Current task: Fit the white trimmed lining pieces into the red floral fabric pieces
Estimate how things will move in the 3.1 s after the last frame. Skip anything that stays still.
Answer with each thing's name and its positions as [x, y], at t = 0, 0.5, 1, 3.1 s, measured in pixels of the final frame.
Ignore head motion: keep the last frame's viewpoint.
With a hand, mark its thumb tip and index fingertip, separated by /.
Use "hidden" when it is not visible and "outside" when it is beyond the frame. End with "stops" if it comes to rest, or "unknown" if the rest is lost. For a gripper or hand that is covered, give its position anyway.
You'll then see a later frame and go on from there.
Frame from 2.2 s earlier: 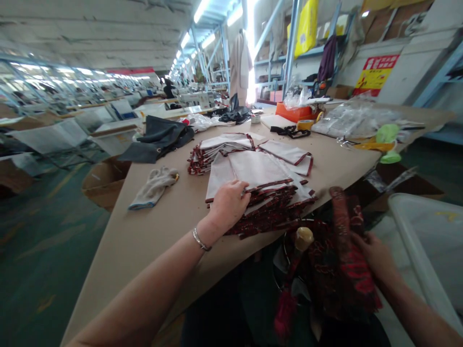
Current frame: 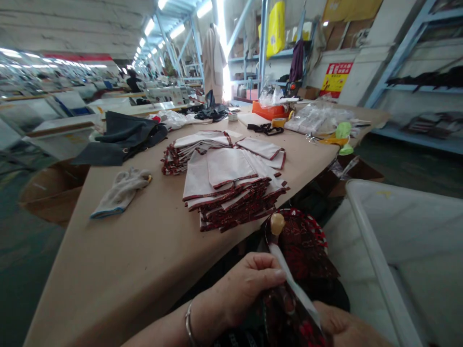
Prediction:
white-lined red floral fabric piece: [293, 294] [278, 233] [280, 232] hidden
left hand: [288, 275]/[279, 288] [267, 227]/[267, 232] [273, 241]/[270, 227] [216, 186]/[217, 180]
right hand: [314, 340]/[306, 341] [273, 221]/[271, 229] [275, 233]/[271, 236] unknown

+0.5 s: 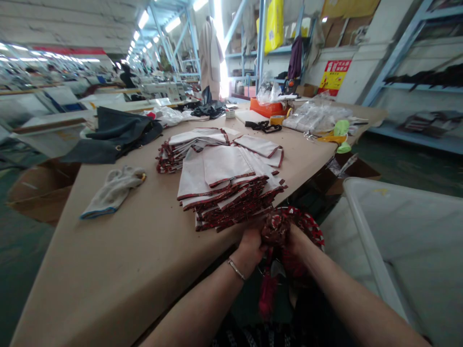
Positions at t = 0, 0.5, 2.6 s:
left hand: [264, 226]/[264, 231] [270, 240]/[268, 226] [212, 184]/[214, 178]
right hand: [271, 220]/[269, 228] [273, 232]/[268, 235] unknown

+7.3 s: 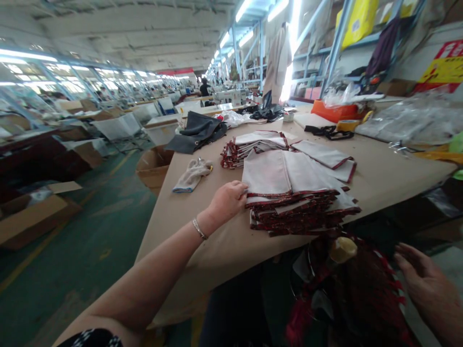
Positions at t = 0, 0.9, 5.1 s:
white-lined red floral fabric piece: [268, 173] [266, 159] [368, 284]
left hand: [244, 195]/[250, 190] [258, 176]/[260, 180] [326, 190]/[332, 191]
right hand: [395, 259]/[395, 251] [288, 168]/[281, 167] [380, 268]/[383, 257]

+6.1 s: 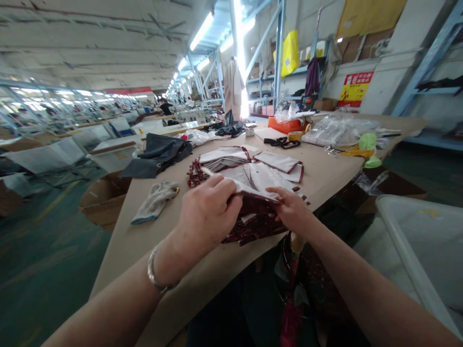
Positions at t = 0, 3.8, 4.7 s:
white-lined red floral fabric piece: [253, 186] [336, 267] [337, 252]
white-lined red floral fabric piece: hidden [233, 192] [235, 183]
left hand: [238, 198]/[236, 205] [214, 221]/[217, 213] [215, 206]/[218, 206]
right hand: [272, 200]/[264, 188] [339, 252]/[342, 250] [260, 187]/[251, 177]

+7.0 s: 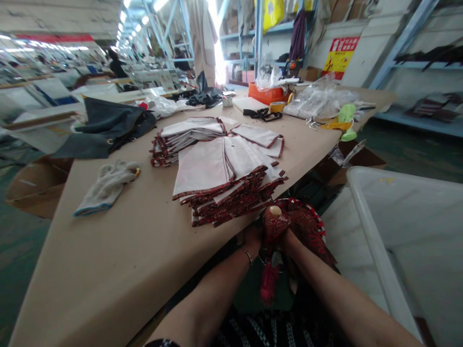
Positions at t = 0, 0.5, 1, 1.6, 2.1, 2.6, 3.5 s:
white-lined red floral fabric piece: hidden [277, 228] [263, 230] [268, 226] [288, 233] [303, 238] [271, 266]

